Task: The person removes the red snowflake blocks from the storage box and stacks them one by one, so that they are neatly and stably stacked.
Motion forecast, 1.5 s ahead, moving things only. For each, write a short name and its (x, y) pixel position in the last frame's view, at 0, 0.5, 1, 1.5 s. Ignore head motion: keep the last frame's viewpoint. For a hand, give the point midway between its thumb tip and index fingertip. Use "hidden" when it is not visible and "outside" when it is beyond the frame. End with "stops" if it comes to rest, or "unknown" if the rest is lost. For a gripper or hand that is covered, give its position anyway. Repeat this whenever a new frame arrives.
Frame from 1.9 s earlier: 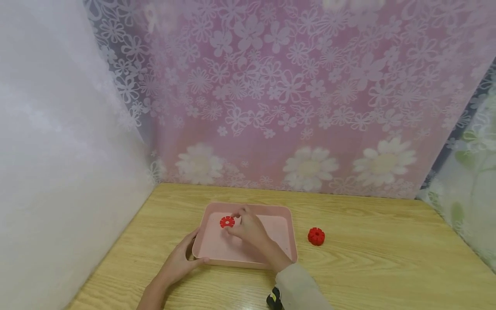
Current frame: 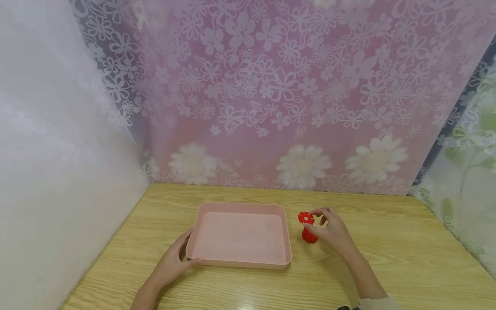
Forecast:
red snowflake block: (306, 218) (314, 223) (312, 227) (312, 229)
right hand: (311, 219) (319, 224) (319, 228) (318, 230)

